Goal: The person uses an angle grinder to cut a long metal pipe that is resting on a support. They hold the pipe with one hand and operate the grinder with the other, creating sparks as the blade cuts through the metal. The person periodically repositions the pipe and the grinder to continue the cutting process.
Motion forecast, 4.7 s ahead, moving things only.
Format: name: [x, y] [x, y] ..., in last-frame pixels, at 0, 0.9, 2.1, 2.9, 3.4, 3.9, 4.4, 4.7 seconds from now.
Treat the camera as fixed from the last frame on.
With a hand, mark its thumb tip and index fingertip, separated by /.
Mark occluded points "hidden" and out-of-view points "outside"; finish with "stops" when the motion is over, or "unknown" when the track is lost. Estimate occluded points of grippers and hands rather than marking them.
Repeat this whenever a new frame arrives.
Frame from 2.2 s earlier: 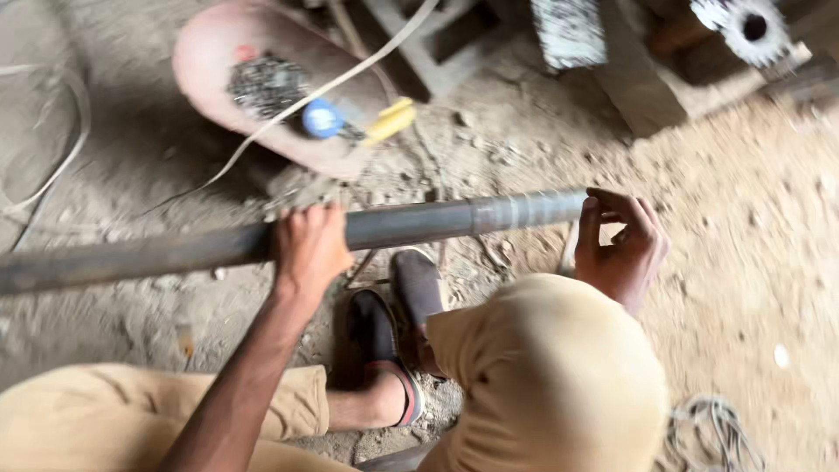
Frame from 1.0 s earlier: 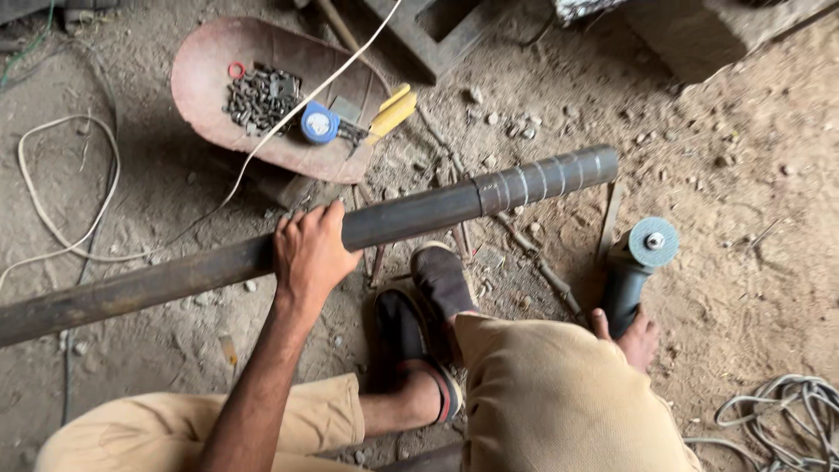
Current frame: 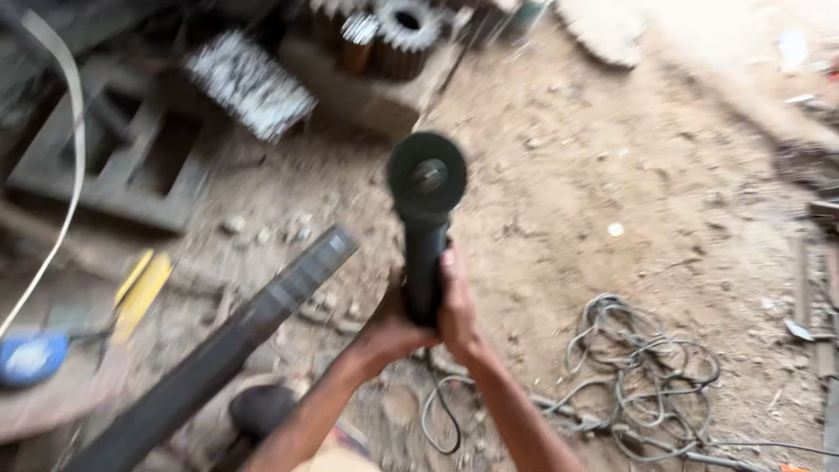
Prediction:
long dark metal pipe: [177, 396] [177, 396] [153, 428] [170, 423] stops
angle grinder: [425, 223] [384, 169] [425, 262] stops
left hand: [447, 335]/[423, 273] [432, 286]/[420, 247] outside/[77, 455] outside/[80, 471] outside/[84, 471] outside outside outside/[73, 471]
right hand: [450, 258]/[428, 243] [412, 157]/[348, 167] [423, 304]/[437, 272] stops

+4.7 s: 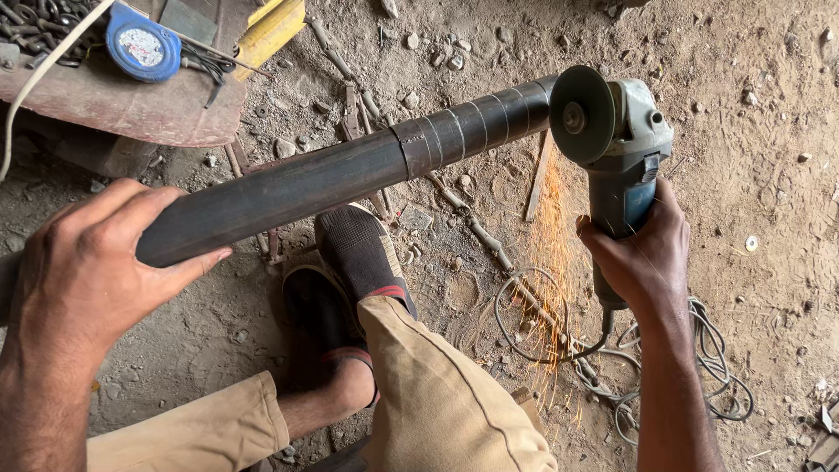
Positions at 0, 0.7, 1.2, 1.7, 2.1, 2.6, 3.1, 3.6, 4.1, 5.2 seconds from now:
left hand: [214, 260]/[172, 202] [212, 257]/[172, 200] [213, 261]/[175, 206] [214, 263]/[178, 206] [206, 265]/[164, 195] [201, 262]/[155, 210] [201, 262]/[159, 207] [200, 265]/[164, 202] [198, 264]/[162, 198] [198, 265]/[163, 208]

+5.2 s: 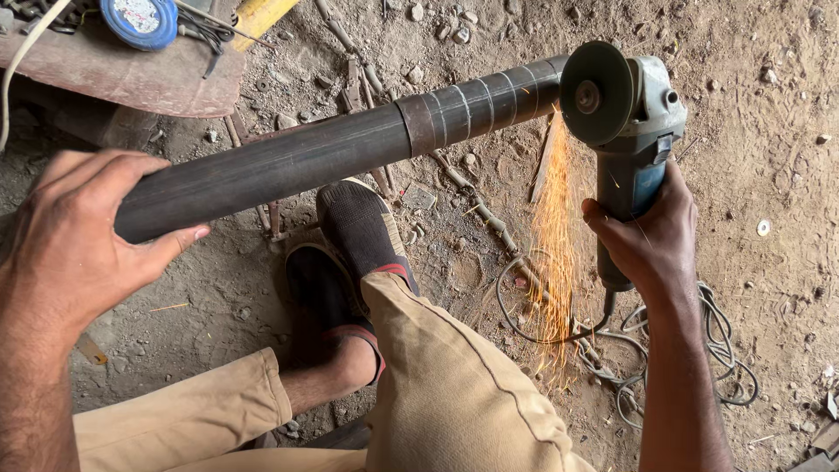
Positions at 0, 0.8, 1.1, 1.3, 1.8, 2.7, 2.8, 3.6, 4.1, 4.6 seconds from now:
left hand: [198, 237]/[161, 178] [189, 236]/[156, 172] [191, 237]/[156, 168] [192, 235]/[155, 167] [191, 234]/[154, 162] [190, 235]/[150, 168] [188, 239]/[151, 175] [192, 231]/[151, 167] [186, 226]/[129, 166] [190, 227]/[135, 174]

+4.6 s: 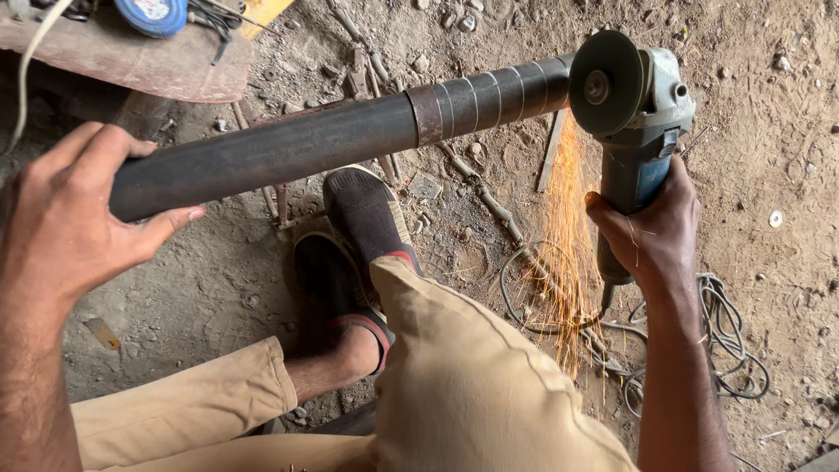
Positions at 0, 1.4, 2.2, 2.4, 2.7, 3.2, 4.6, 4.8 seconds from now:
long dark metal pipe: [278, 153] [253, 150] [258, 157] [257, 157] [258, 156] [257, 156] [275, 151] [278, 150]
angle grinder: [634, 142] [625, 196] [616, 165] [619, 162] [616, 162] [615, 162] [655, 157] [662, 149]
left hand: [200, 211]/[146, 158] [310, 324]/[304, 272] [134, 206]/[91, 176] [134, 203]/[90, 183] [133, 202]/[89, 182] [129, 198]/[86, 183] [136, 187]/[102, 175] [128, 188]/[101, 182]
right hand: [593, 203]/[631, 170] [580, 230]/[614, 205] [580, 207]/[622, 173] [579, 207]/[623, 173] [582, 206]/[625, 173] [584, 210]/[623, 175] [636, 225]/[720, 144] [633, 217]/[716, 139]

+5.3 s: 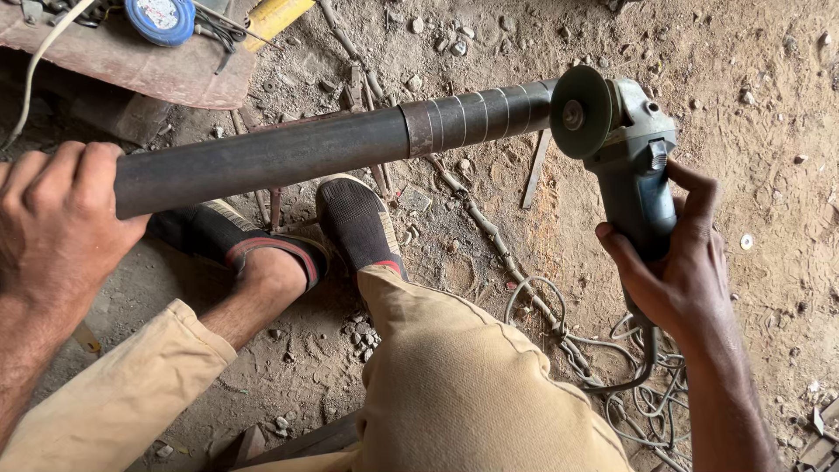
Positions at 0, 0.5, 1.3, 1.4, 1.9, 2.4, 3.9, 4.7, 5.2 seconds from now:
long dark metal pipe: [275, 159] [274, 157] [272, 155] [272, 154] [273, 156] [273, 156] [185, 164] [120, 189] [250, 159]
angle grinder: [629, 170] [628, 173] [629, 173] [628, 174] [627, 177] [627, 177] hidden hidden [656, 174]
left hand: [132, 188]/[103, 176] [130, 191]/[105, 180] [133, 193]/[106, 177] [134, 194]/[108, 180] [131, 186]/[103, 182] [130, 189]/[103, 188] [130, 207]/[65, 148] [130, 224]/[30, 157] [123, 218]/[47, 196]

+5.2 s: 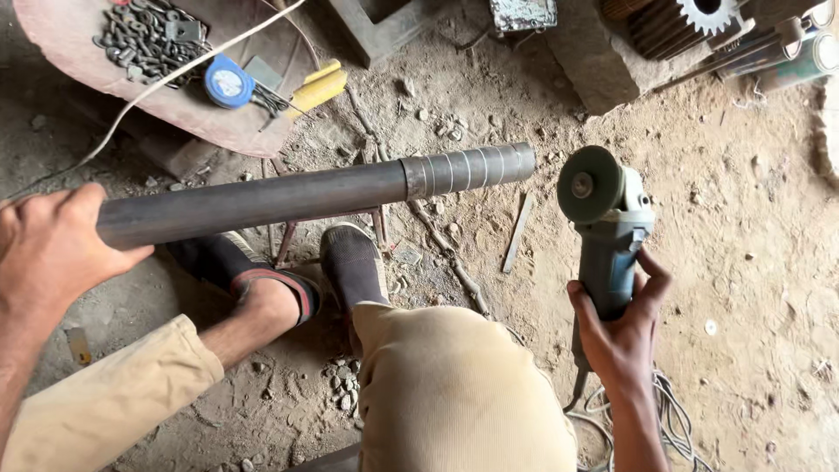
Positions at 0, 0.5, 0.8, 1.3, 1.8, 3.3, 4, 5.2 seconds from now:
long dark metal pipe: [273, 201] [278, 202] [282, 203] [239, 205] [258, 203] [270, 203] stops
angle grinder: [607, 243] [584, 219] [581, 215] [584, 229] [587, 211] [580, 209] stops
left hand: [156, 236]/[103, 209] [171, 229]/[116, 210] [174, 228]/[122, 207] [154, 241]/[112, 203] [156, 245]/[115, 206] [169, 248]/[117, 202] [171, 257]/[125, 199] [168, 263]/[135, 208]
right hand: [580, 296]/[642, 260] [562, 267]/[619, 224] [560, 262]/[616, 218] [559, 279]/[619, 236] [563, 261]/[621, 215] [557, 259]/[613, 213] stops

